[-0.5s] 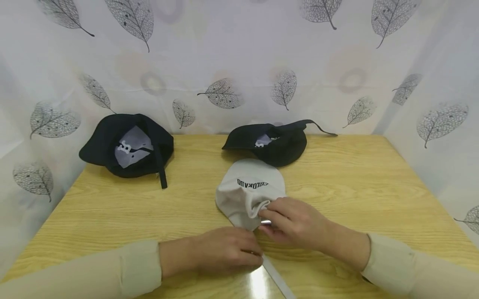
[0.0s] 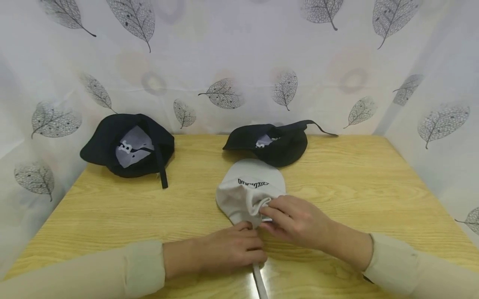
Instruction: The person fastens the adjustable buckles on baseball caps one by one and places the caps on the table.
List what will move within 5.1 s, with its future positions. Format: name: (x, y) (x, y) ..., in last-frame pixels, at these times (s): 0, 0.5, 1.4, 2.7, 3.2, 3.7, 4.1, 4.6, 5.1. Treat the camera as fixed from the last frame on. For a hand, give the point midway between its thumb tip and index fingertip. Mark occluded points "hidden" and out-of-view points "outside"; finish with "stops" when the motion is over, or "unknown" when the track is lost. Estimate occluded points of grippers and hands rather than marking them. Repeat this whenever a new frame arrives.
white COLORADO baseball cap: (250, 193) (250, 189) (247, 187) (249, 186) (248, 186) (243, 190) (234, 184) (239, 180) (240, 181)
left hand: (261, 261) (245, 217) (238, 208) (250, 208) (252, 213) (249, 218) (245, 215) (251, 207) (255, 210)
right hand: (261, 218) (267, 207) (260, 212) (262, 211) (264, 210) (262, 218) (261, 211) (277, 222) (277, 215)

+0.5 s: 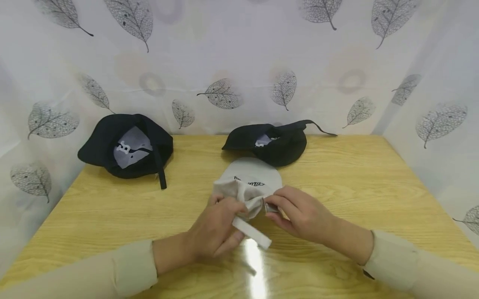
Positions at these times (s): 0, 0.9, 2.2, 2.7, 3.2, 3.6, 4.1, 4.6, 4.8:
white COLORADO baseball cap: (249, 189) (246, 187) (249, 186) (248, 187) (242, 190) (233, 185) (238, 181) stops
left hand: (245, 218) (237, 208) (249, 209) (251, 214) (249, 219) (244, 216) (250, 208) (254, 211) (249, 213)
right hand: (267, 208) (260, 213) (261, 212) (263, 210) (262, 218) (260, 212) (276, 223) (276, 216) (267, 210)

